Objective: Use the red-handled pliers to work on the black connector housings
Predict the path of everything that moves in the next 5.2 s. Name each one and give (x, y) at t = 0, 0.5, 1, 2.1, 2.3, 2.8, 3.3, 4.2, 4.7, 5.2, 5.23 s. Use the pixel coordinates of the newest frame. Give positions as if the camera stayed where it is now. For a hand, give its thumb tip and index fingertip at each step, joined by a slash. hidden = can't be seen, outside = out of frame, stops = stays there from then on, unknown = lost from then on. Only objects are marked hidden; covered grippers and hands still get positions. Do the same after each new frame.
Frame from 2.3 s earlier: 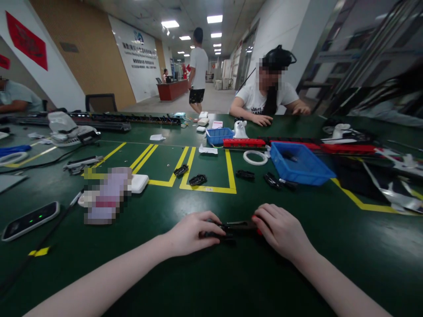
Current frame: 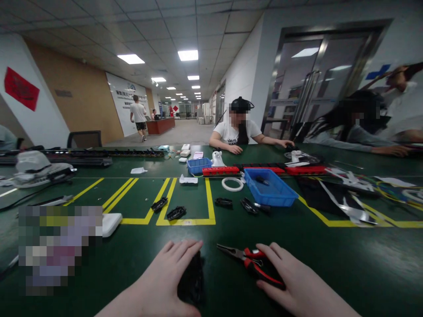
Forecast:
red-handled needle-nose pliers: (250, 259) (249, 267) hidden (249, 278) (252, 278) (248, 279) (251, 273) (248, 278) stops
black connector housing: (193, 277) (201, 270) (201, 272) (205, 289) (203, 285) (200, 279) (198, 275) (197, 277) (199, 279) stops
left hand: outside/(202, 244) (211, 297)/(212, 248) (210, 295)/(211, 252) (226, 308)/(224, 280) (225, 315)/(223, 268) (220, 312)/(217, 253) (210, 290)/(219, 261) (213, 293)/(221, 262) (216, 299)/(220, 260) stops
right hand: (260, 280)/(254, 246) (259, 284)/(252, 255) unknown

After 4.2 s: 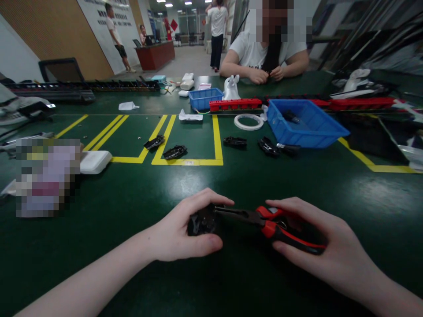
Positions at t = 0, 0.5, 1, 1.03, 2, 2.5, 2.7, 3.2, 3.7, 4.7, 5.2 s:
black connector housing: (203, 221) (205, 223) (205, 223) (205, 223) (206, 230) (208, 228) (209, 228) (208, 226) (210, 231) stops
left hand: (224, 242)/(235, 206) (227, 246)/(235, 204) (227, 247)/(233, 204) (227, 247)/(233, 204) (228, 253)/(237, 208) (229, 254)/(236, 210) (231, 252)/(238, 210) (229, 247)/(238, 210) (233, 259)/(238, 203) stops
right hand: (273, 234)/(267, 204) (275, 234)/(269, 203) (274, 235)/(270, 202) (274, 235)/(270, 201) (278, 237)/(276, 212) (278, 243)/(267, 211) (278, 242)/(268, 213) stops

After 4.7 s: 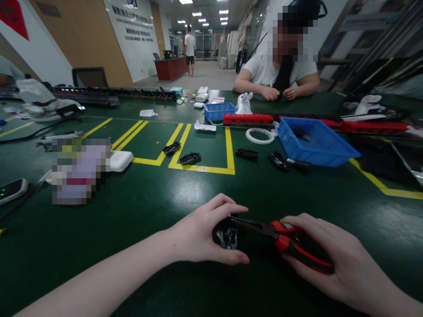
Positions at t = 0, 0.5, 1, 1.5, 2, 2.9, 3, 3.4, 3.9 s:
left hand: (246, 263)/(251, 210) (247, 261)/(252, 210) (246, 256)/(251, 214) (244, 243)/(252, 228) (246, 255)/(252, 212) (248, 263)/(253, 210) (248, 265)/(253, 210) (247, 268)/(254, 214) (248, 273)/(252, 220)
right hand: (287, 249)/(281, 223) (290, 250)/(282, 221) (296, 246)/(282, 220) (294, 244)/(284, 219) (294, 237)/(286, 213) (295, 240)/(286, 217) (296, 240)/(286, 218) stops

